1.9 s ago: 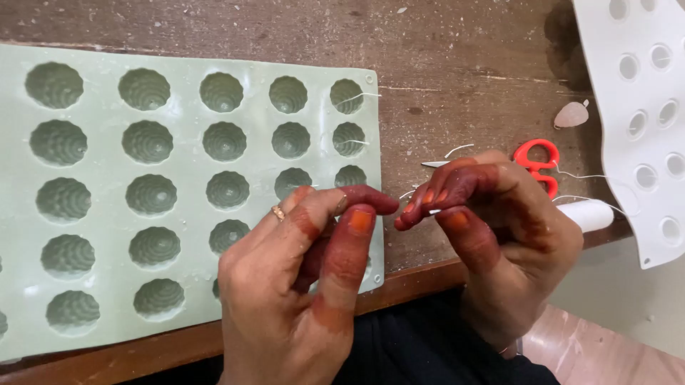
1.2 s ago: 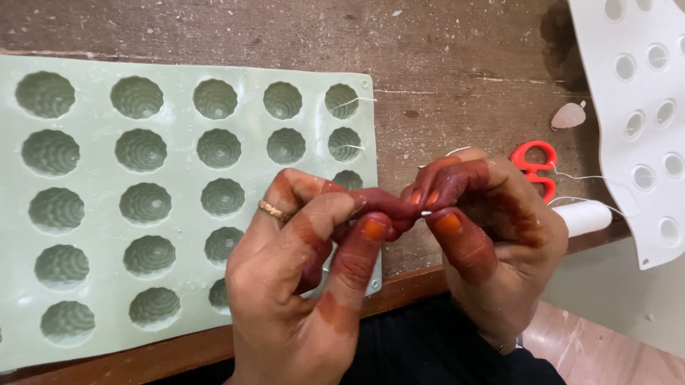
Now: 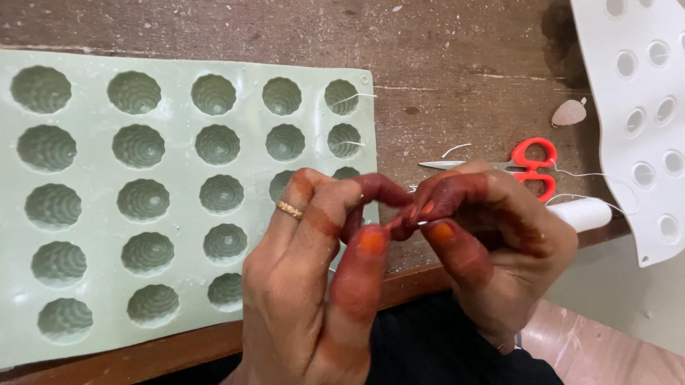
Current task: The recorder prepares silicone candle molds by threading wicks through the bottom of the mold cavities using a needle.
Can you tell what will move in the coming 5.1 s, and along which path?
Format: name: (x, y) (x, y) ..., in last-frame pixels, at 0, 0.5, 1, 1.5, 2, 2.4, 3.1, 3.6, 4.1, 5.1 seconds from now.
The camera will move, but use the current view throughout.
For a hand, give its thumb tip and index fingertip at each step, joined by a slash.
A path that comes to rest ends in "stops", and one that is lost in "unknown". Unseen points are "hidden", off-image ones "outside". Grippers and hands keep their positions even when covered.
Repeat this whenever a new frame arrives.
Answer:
long metal needle: (361, 196) (392, 204) (422, 212) (425, 215) (425, 218) (423, 220) (421, 221) (415, 218) (407, 221) (408, 214)
short white wick: (423, 222) (450, 201) (444, 202) (441, 205) (442, 208) (440, 210) (438, 214) (430, 212) (415, 218) (417, 215)
left hand: (373, 227)/(380, 193) (392, 226)/(381, 199) (407, 234)/(398, 214) (411, 235)/(400, 217) (411, 237)/(403, 219) (409, 238)/(399, 221) (406, 238)/(400, 220) (401, 235)/(386, 218) (386, 233)/(376, 223) (388, 224)/(379, 213)
right hand: (435, 218)/(435, 213) (464, 202)/(459, 198) (459, 204)/(452, 198) (452, 207)/(446, 202) (453, 212)/(447, 203) (452, 211)/(446, 207) (451, 214)/(443, 208) (445, 237)/(436, 214) (402, 224)/(429, 197) (424, 233)/(447, 170)

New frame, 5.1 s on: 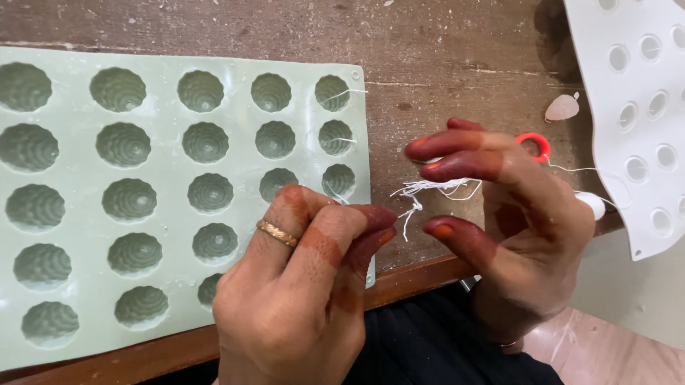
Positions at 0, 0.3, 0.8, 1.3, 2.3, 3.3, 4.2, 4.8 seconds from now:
long metal needle: (401, 215) (391, 219) (348, 201) (281, 182) (356, 219) (351, 220) (366, 205) (401, 218)
short white wick: (411, 216) (422, 213) (390, 219) (422, 198) hidden hidden (430, 211) (425, 211)
left hand: (382, 226)/(372, 215) (377, 227)/(365, 205) (409, 235)/(367, 194) (346, 211)/(321, 194) (383, 237)/(367, 211) (387, 240)/(369, 215) (363, 222)/(374, 197) (387, 238)/(376, 216)
right hand: (418, 234)/(441, 171) (417, 211)/(425, 196) (390, 205)/(406, 189) (434, 170)/(452, 178) (400, 224)/(423, 201) (383, 248)/(410, 209) (444, 203)/(435, 194) (435, 208)/(432, 206)

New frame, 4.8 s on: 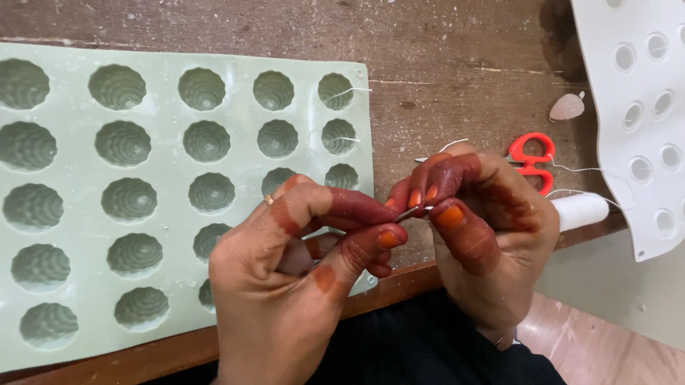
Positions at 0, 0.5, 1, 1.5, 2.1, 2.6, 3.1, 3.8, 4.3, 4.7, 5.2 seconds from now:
long metal needle: (405, 215) (407, 218) (408, 220) (410, 220) (410, 219) (413, 220) (412, 220) (410, 219) (370, 204) (337, 192) hidden
short white wick: (429, 207) (420, 212) (420, 216) (424, 215) (425, 213) (427, 214) (426, 214) (424, 212) (423, 214) (399, 210) (412, 198)
left hand: (391, 235)/(379, 213) (395, 239)/(384, 215) (397, 238)/(387, 217) (397, 238)/(389, 216) (397, 236)/(390, 218) (399, 236)/(390, 220) (399, 235)/(391, 218) (399, 236)/(388, 217) (367, 206)/(361, 189) (406, 223)/(380, 194) (456, 223)/(440, 190)
right hand: (440, 204)/(437, 203) (435, 210)/(434, 204) (432, 210)/(432, 202) (440, 214)/(437, 202) (439, 214)/(438, 206) (439, 211)/(437, 206) (437, 212)/(437, 207) (435, 208)/(435, 204) (438, 213)/(434, 198) (405, 208)/(423, 203) (451, 211)/(494, 184)

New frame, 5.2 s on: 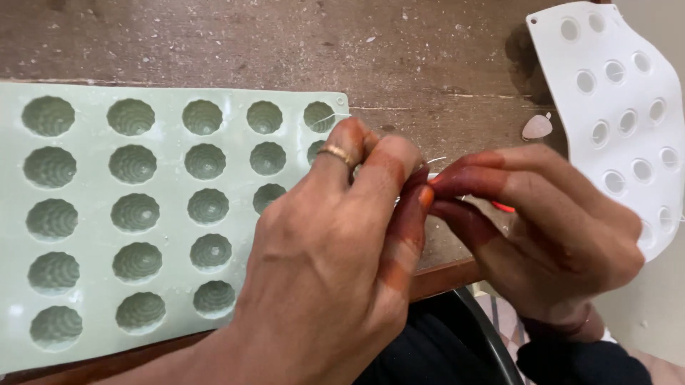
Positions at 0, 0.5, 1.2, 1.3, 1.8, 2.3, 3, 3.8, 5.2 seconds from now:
long metal needle: hidden hidden (351, 167) (354, 173) (365, 181) (357, 169) (367, 169) hidden (393, 204)
short white wick: (390, 183) (401, 170) hidden hidden hidden (389, 181) (405, 192) (420, 202) (405, 203)
left hand: (424, 195)/(408, 169) (392, 158)/(379, 159) (371, 197)/(366, 167) (375, 200)/(365, 174) (371, 190)/(369, 167) (397, 198)/(371, 169) (387, 190)/(380, 167) (383, 225)/(379, 187) (385, 224)/(374, 208)
right hand: (425, 194)/(456, 163) (407, 177)/(417, 146) (394, 197)/(402, 163) (389, 209)/(395, 158) (394, 192)/(403, 157) (399, 190)/(405, 154) (402, 189)/(417, 157) (429, 199)/(432, 188) (412, 202)/(416, 196)

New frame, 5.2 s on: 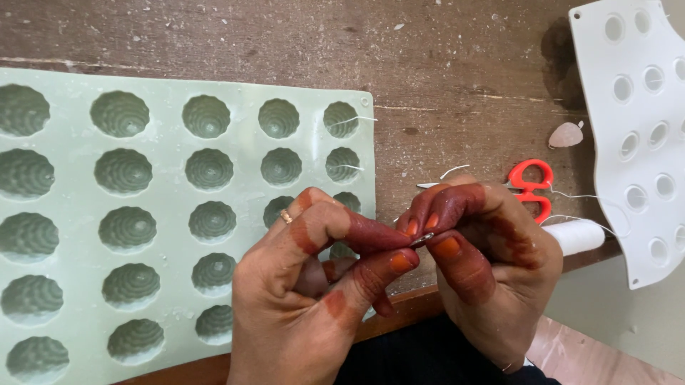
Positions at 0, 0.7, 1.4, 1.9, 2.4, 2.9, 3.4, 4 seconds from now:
green silicone mold: (128, 228) (128, 228) (128, 228) (128, 228) (128, 228) (128, 228) (103, 239) (93, 220)
long metal needle: (417, 241) (417, 243) (402, 246) (397, 240) (385, 243) (371, 229) (482, 169) (475, 166)
short white wick: (429, 235) (429, 237) (412, 242) (422, 238) (426, 229) (431, 220) hidden hidden
left hand: (406, 263)/(395, 245) (409, 264)/(393, 246) (394, 259)/(378, 243) (379, 252)/(373, 238) (375, 284)/(379, 249) (329, 263)/(302, 217) (331, 175)/(267, 138) (277, 167)/(272, 141)
right hand: (437, 237)/(441, 228) (435, 238)/(440, 228) (425, 241)/(431, 236) (433, 247)/(432, 231) (392, 258)/(413, 224) (441, 215)/(457, 208) (545, 198)/(555, 189) (541, 195)/(550, 187)

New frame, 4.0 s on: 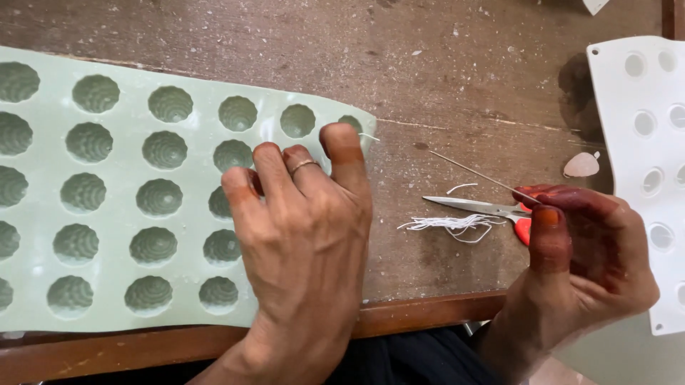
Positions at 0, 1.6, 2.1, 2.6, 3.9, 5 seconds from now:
long metal needle: (485, 176) (423, 224) (421, 225) (425, 225) (425, 236) (401, 235)
right hand: (546, 205)/(558, 199) (513, 239)/(529, 241) (511, 236)/(526, 241) (514, 236)/(523, 248) (501, 243)/(504, 243) (477, 235)/(473, 238)

